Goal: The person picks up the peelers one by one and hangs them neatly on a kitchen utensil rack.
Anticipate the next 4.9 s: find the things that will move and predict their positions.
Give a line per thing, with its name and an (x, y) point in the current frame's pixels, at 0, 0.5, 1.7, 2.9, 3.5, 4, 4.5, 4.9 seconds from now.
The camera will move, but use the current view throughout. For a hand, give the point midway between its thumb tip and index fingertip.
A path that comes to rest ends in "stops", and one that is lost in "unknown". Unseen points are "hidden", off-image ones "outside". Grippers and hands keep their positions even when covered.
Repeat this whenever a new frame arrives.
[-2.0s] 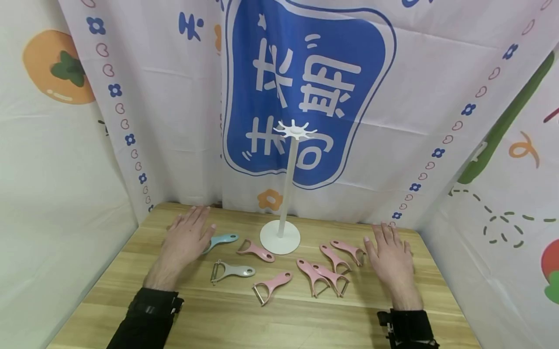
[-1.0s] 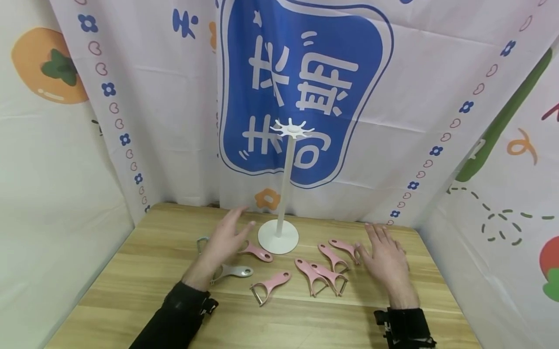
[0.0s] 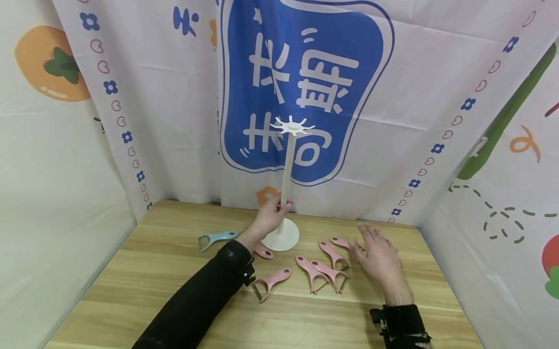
pink peeler: (346, 244) (346, 244) (345, 244) (344, 215) (341, 205) (343, 192) (341, 174) (337, 163)
right hand: (348, 235) (344, 236) (334, 242) (333, 215) (331, 206) (333, 192) (332, 174) (329, 162)

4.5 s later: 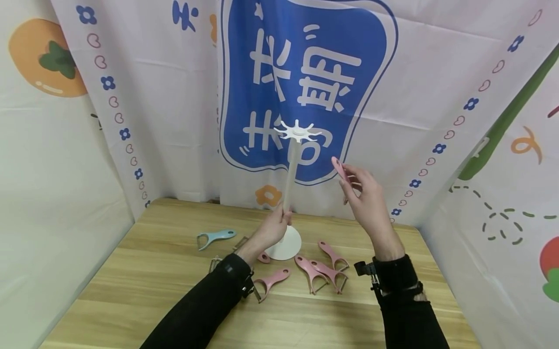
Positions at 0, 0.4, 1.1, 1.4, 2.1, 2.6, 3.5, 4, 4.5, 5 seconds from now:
pink peeler: (342, 174) (338, 163) (330, 151) (326, 145) (319, 141) (316, 143) (310, 147) stops
right hand: (333, 174) (330, 162) (320, 147) (317, 143) (310, 137) (307, 140) (300, 148) (304, 153) (310, 168) (311, 188)

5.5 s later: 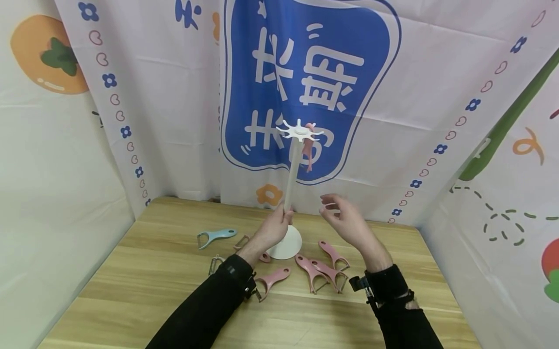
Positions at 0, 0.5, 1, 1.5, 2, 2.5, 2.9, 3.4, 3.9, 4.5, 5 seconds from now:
pink peeler: (335, 255) (335, 255) (335, 255) (335, 255) (335, 255) (331, 252) (330, 252) (330, 248) (332, 245) (332, 238) (330, 230)
right hand: (313, 204) (313, 212) (315, 219) (317, 228) (320, 237) (322, 244) (322, 252) (322, 249) (322, 244) (321, 237) (321, 230)

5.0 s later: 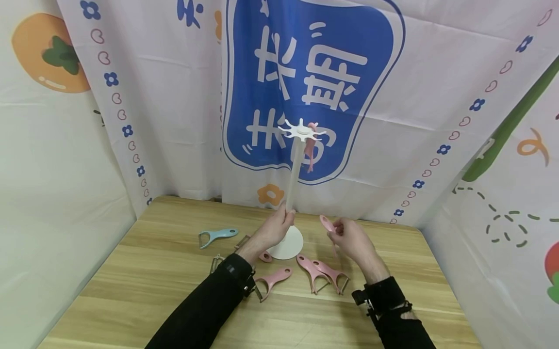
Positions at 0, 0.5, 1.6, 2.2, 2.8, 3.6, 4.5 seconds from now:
pink peeler: (332, 231) (331, 223) (336, 202) (339, 187) (341, 174) (342, 161) (336, 151)
right hand: (323, 230) (322, 224) (326, 200) (330, 186) (333, 175) (334, 161) (329, 150)

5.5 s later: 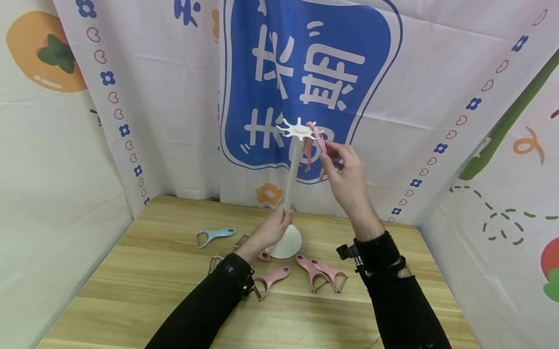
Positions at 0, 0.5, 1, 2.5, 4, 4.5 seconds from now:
right hand: (315, 149) (311, 151) (310, 155) (316, 193) (302, 232) (305, 245)

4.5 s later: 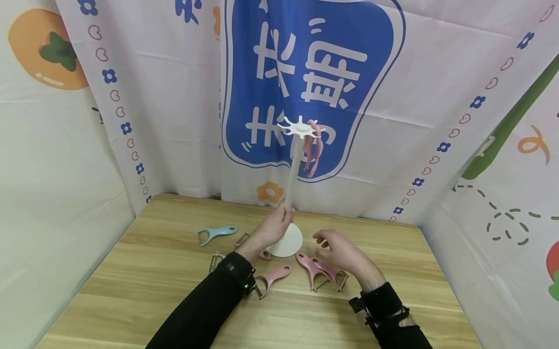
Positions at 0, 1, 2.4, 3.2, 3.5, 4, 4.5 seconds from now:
pink peeler: (330, 270) (329, 270) (329, 254) (328, 237) (328, 228) (331, 218) (333, 211)
right hand: (306, 244) (311, 260) (317, 251) (316, 235) (316, 225) (321, 213) (325, 207)

